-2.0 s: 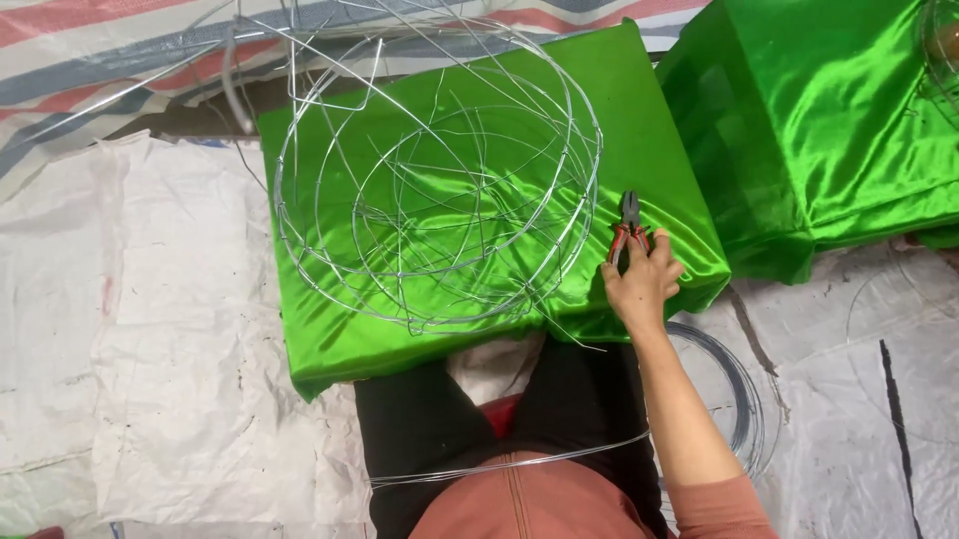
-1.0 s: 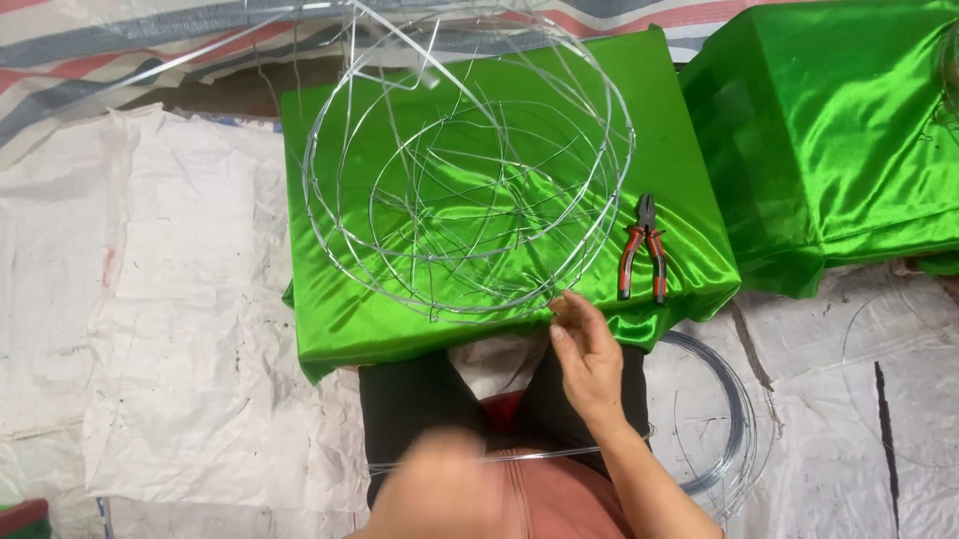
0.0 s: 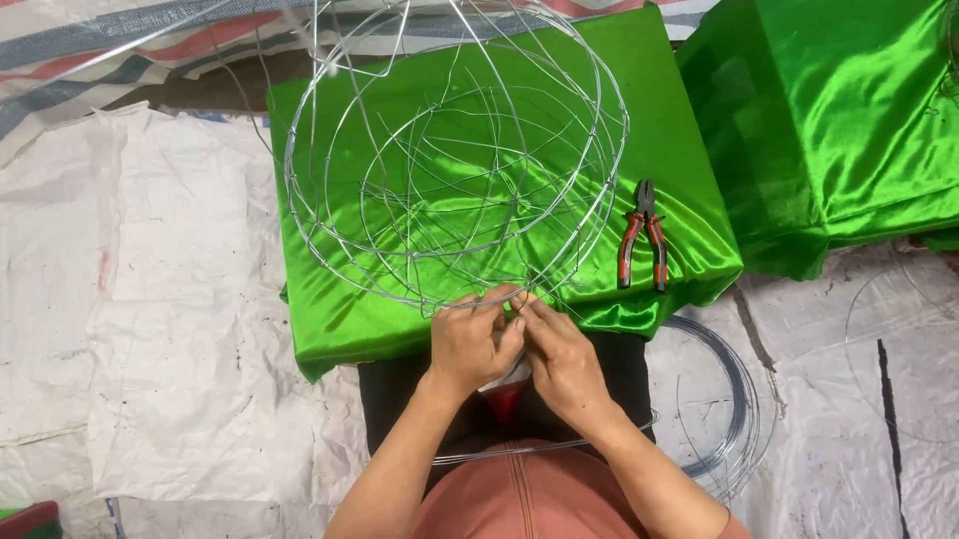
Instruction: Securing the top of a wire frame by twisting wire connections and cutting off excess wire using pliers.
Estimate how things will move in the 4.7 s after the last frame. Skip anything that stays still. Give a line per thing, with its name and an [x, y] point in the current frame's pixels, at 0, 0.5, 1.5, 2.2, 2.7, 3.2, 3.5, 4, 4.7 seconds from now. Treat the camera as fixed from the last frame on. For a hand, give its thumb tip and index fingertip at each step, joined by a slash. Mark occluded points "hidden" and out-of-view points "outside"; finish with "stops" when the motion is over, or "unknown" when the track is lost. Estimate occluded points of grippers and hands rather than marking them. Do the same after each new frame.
red and black pliers: [644, 229] [644, 229] [644, 229] [644, 229] [646, 226] [646, 225] [649, 224] [598, 403] [575, 313]
round silver wire frame: [456, 157] [451, 161] [427, 178] [424, 185] [423, 182] [431, 174] stops
left hand: [521, 322]/[513, 294] [510, 318]/[509, 308] [522, 279]/[502, 265] [516, 285]/[508, 264] [510, 283]/[505, 271] [465, 315]/[447, 285] [449, 305]/[421, 246] [452, 292]/[463, 227] [465, 267]/[485, 211]
right hand: [528, 331]/[511, 300] [566, 315]/[551, 298] [495, 260]/[488, 223] [521, 237]/[489, 186] [506, 217]/[494, 138] [635, 242]/[653, 245] [649, 241]/[657, 239] [613, 474]/[596, 438] [611, 392]/[562, 358]

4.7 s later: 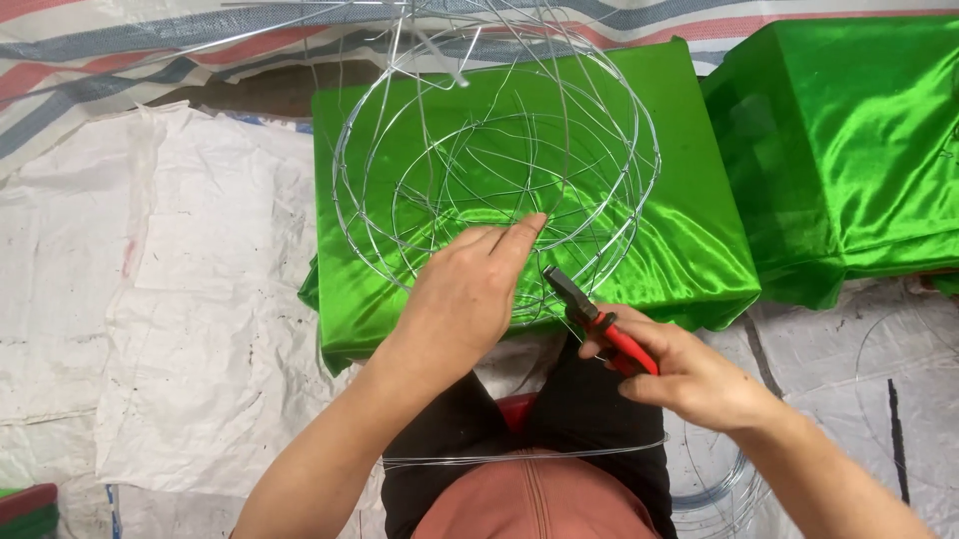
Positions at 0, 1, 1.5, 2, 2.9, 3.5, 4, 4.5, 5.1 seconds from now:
red and black pliers: [599, 322] [616, 376] [578, 404] [573, 361] [607, 294] [607, 308] [606, 309] [694, 236] [670, 240]
round silver wire frame: [496, 171] [496, 174] [496, 174] [497, 176] [492, 177] [494, 177] [487, 171] [495, 173] [515, 176]
left hand: [511, 263]/[534, 212] [494, 273]/[504, 224] [489, 295]/[490, 227] [507, 267]/[527, 239] [521, 267]/[535, 244] [524, 282]/[548, 246] [513, 276]/[553, 231] [521, 254]/[539, 198] [551, 327]/[530, 273]
right hand: [634, 398]/[587, 362] [650, 452]/[618, 407] [621, 476]/[587, 438] [607, 443]/[573, 401] [684, 348]/[634, 331] [641, 344]/[649, 324] [645, 331]/[652, 327] [681, 273]/[693, 252] [651, 275]/[654, 248]

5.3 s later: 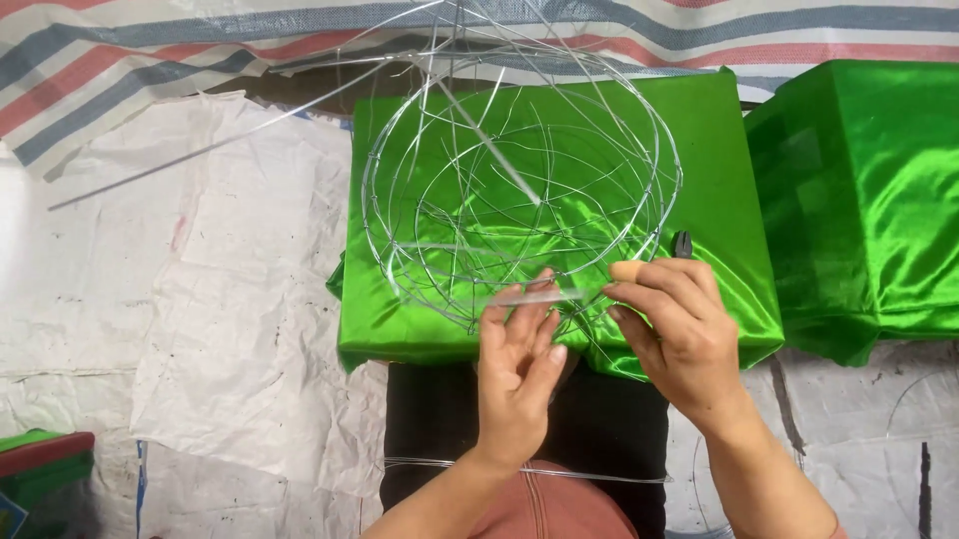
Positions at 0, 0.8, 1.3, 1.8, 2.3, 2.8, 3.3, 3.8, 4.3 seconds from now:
round silver wire frame: [521, 195] [506, 190] [506, 190] [511, 185] [518, 176] [523, 183] [505, 187] [502, 205] [512, 213]
left hand: [560, 358]/[524, 288] [482, 367]/[477, 353] [503, 332]/[505, 290] [527, 259]/[565, 210] [538, 264]/[568, 219] [545, 275]/[576, 247] [524, 324]/[504, 274] [579, 331]/[556, 282] [546, 316]/[532, 272]
right hand: [612, 308]/[609, 290] [604, 328]/[612, 298] [616, 304]/[616, 282] [577, 279]/[580, 250] [592, 282]/[591, 260] [557, 300]/[562, 272] [553, 318]/[531, 275] [574, 314]/[559, 304] [608, 281]/[592, 281]

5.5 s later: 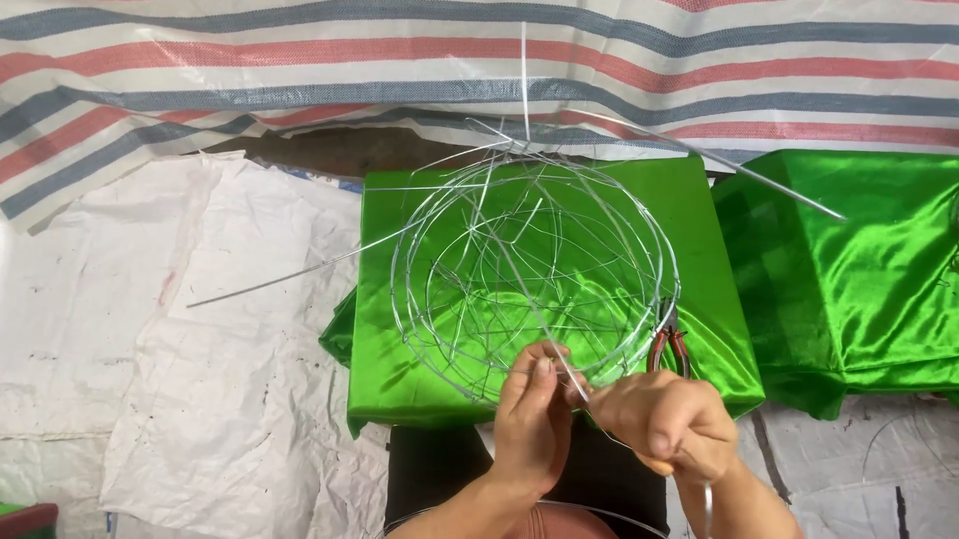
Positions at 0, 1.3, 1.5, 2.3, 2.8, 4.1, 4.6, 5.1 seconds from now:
red and black pliers: [668, 340] [668, 340] [668, 340] [668, 340] [656, 332] [574, 466] [579, 449] [568, 453]
round silver wire frame: [533, 274] [537, 298] [534, 298] [526, 295] [528, 278] [534, 269] stops
left hand: [553, 363]/[566, 355] [572, 385]/[578, 386] [567, 381]/[574, 391] [565, 388]/[574, 366] [519, 412]/[513, 346] [542, 370]/[551, 356] [545, 378]/[556, 358] [555, 371]/[558, 366]
right hand: [666, 443]/[660, 453] [572, 275]/[562, 258] [574, 292]/[552, 274] [564, 237]/[552, 242] [663, 347]/[676, 351] [618, 537]/[597, 509] [631, 508]/[610, 487] [582, 510]/[590, 497]

